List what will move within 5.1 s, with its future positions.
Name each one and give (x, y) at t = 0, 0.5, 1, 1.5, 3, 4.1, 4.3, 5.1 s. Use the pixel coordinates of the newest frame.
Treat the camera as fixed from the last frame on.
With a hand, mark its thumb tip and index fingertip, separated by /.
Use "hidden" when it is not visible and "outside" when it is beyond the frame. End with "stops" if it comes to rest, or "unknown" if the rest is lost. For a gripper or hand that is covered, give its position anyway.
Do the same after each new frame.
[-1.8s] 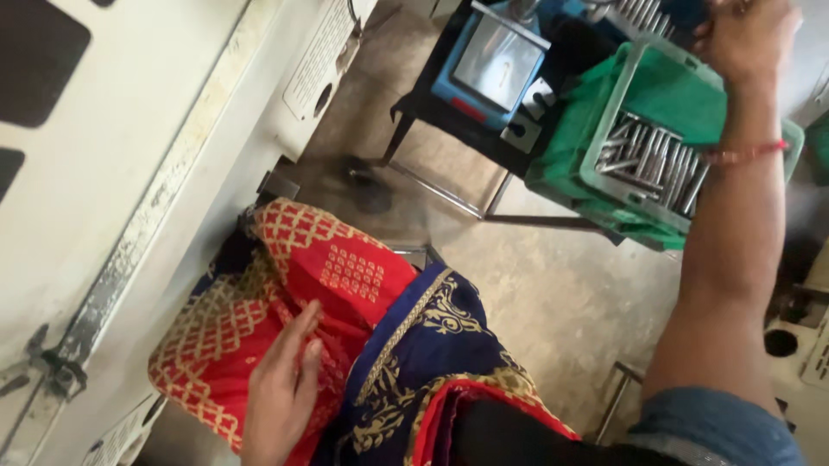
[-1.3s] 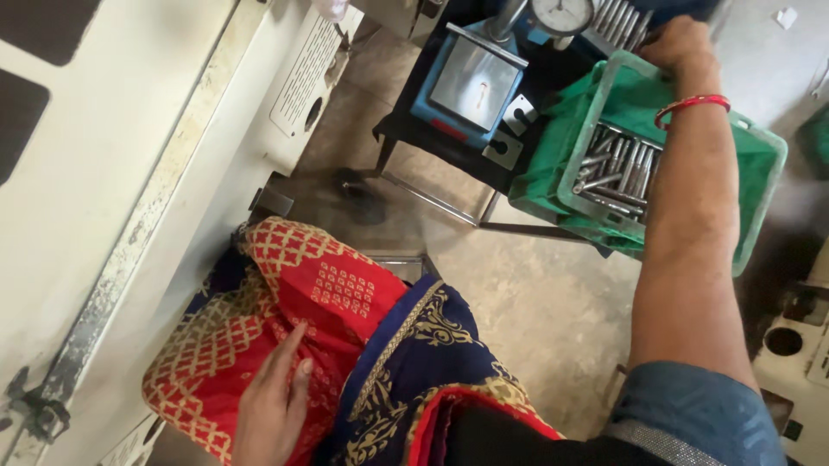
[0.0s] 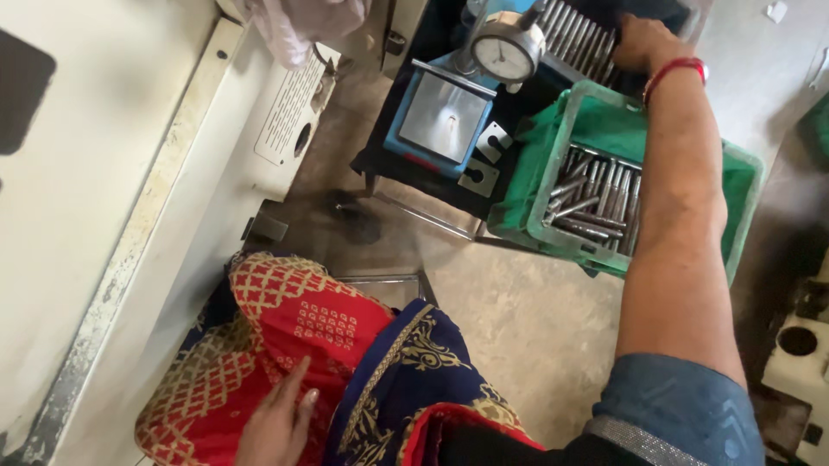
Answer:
stepped steel rod: hidden hidden hidden hidden (252, 418) outside outside outside
stepped steel rod: hidden hidden hidden hidden (262, 419) (244, 462) outside outside
left hand: (312, 393)/(302, 354) (314, 387)/(304, 348) (317, 388)/(306, 349) (310, 392)/(299, 351) (288, 445)/(275, 408) outside/(235, 459) outside outside
right hand: (624, 53)/(621, 28) (620, 49)/(625, 30) (619, 57)/(626, 34) (641, 42)/(642, 38) (253, 410)/(219, 416) outside outside outside

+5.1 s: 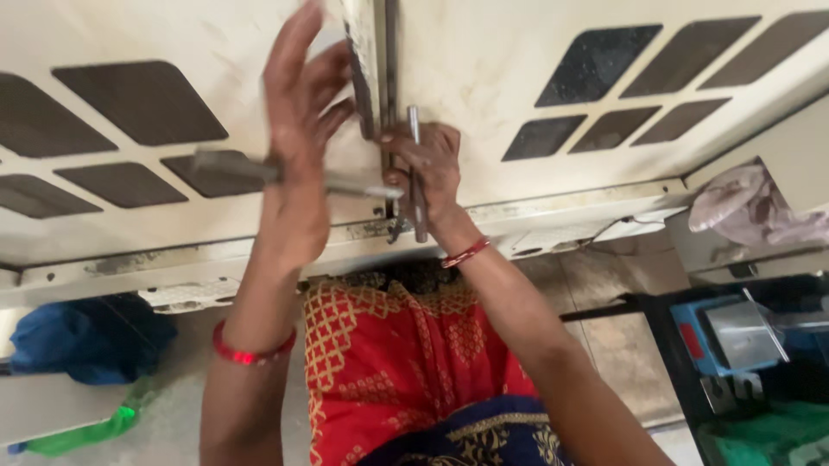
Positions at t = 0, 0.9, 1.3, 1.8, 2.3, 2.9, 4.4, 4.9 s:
stepped steel rod: (298, 176) (308, 160) (316, 153) (323, 155) (320, 159) stops
stepped steel rod: (417, 175) (400, 190) stops
cream sliding machine door with white handle: (175, 123) (192, 81) (216, 83) (218, 85) (204, 85) (208, 82) (210, 83) (216, 85)
cream sliding machine door with metal handle: (563, 97) (547, 28) (566, 40) (572, 44) (554, 42) (553, 44) stops
left hand: (288, 141)/(306, 38) (240, 170)/(311, 33) (252, 139)/(327, 24) (270, 139)/(328, 40) (262, 151)/(330, 37) (267, 156)/(335, 37) (265, 160)/(321, 34) (270, 160)/(327, 38)
right hand: (373, 158)/(378, 140) (362, 189)/(376, 175) (366, 180)/(377, 171) (362, 181)/(374, 176) stops

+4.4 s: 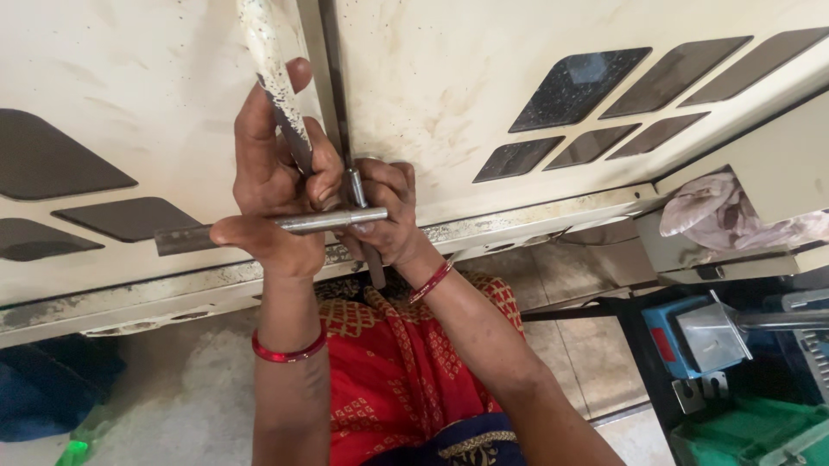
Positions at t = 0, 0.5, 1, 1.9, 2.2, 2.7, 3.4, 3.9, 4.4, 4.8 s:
stepped steel rod: (273, 228) (278, 228) (274, 229) (281, 228) (278, 226) (275, 222) (269, 229) (243, 238) (217, 237) (210, 245)
cream sliding machine door with white handle: (136, 148) (143, 149) (137, 148) (133, 153) (130, 155) (126, 155) (158, 161) (142, 162) (109, 165) (98, 167)
cream sliding machine door with metal handle: (535, 104) (535, 107) (535, 105) (536, 106) (534, 106) (534, 108) (536, 116) stops
left hand: (211, 240)/(271, 74) (218, 238)/(280, 78) (214, 241)/(272, 73) (223, 235)/(290, 83) (225, 230)/(288, 82) (229, 216)/(296, 79) (227, 224)/(276, 77) (190, 229)/(248, 94) (161, 240)/(223, 97) (156, 248)/(215, 104)
right hand: (323, 226)/(341, 221) (326, 226)/(339, 221) (323, 228)/(340, 220) (329, 220)/(349, 220) (331, 221)/(347, 222) (338, 222)/(343, 219) (328, 210)/(345, 220) (326, 222)/(328, 217) (324, 216)/(334, 213) (321, 225)/(332, 221)

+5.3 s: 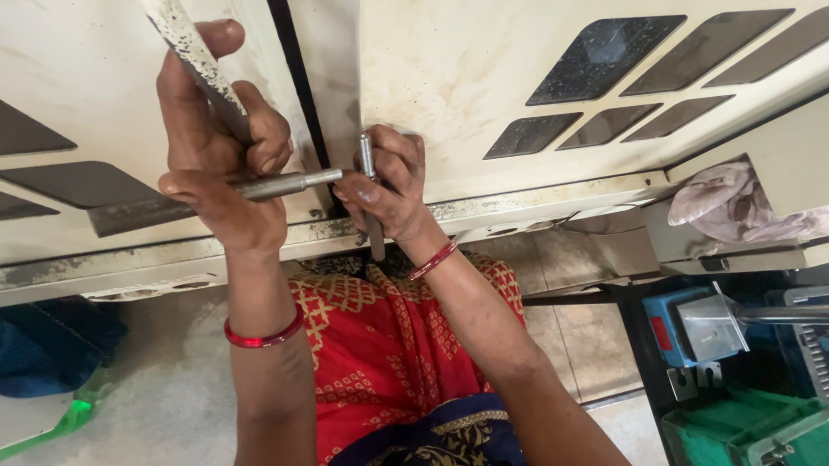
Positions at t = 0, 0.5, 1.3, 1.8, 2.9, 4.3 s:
left hand: (163, 197)/(224, 48) (154, 204)/(223, 47) (150, 214)/(222, 49) (150, 209)/(225, 48) (152, 205)/(229, 46) (159, 206)/(231, 47)

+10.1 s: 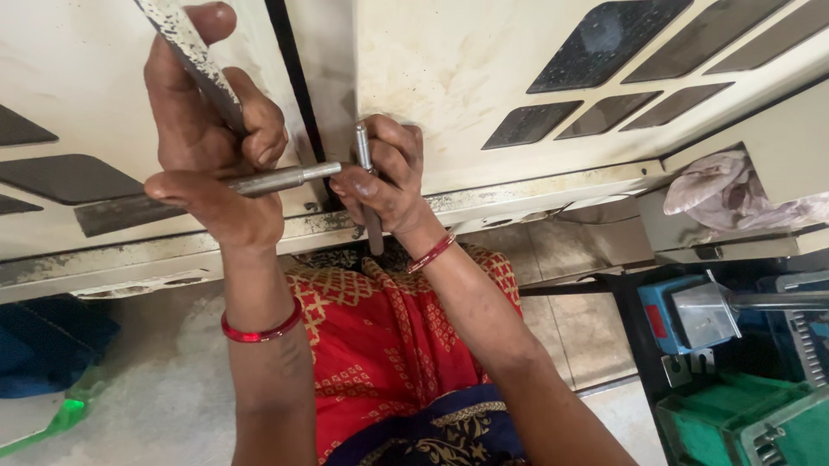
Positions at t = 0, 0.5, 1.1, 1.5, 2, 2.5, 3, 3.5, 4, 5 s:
stepped steel rod: (211, 193) (209, 194) (199, 194) (197, 184) (172, 185) (114, 189) (85, 203) (76, 208) (74, 208) (68, 208)
cream sliding machine door with white handle: (76, 101) (76, 102) (66, 99) (70, 90) (66, 82) (17, 98) (60, 52) (66, 62) (63, 64) (60, 61)
left hand: (144, 203)/(212, 37) (147, 204)/(206, 40) (133, 204)/(209, 35) (133, 191)/(216, 33) (103, 187)/(190, 39) (30, 195)/(112, 46) outside/(50, 57) outside/(56, 59) outside/(57, 57) outside/(51, 55)

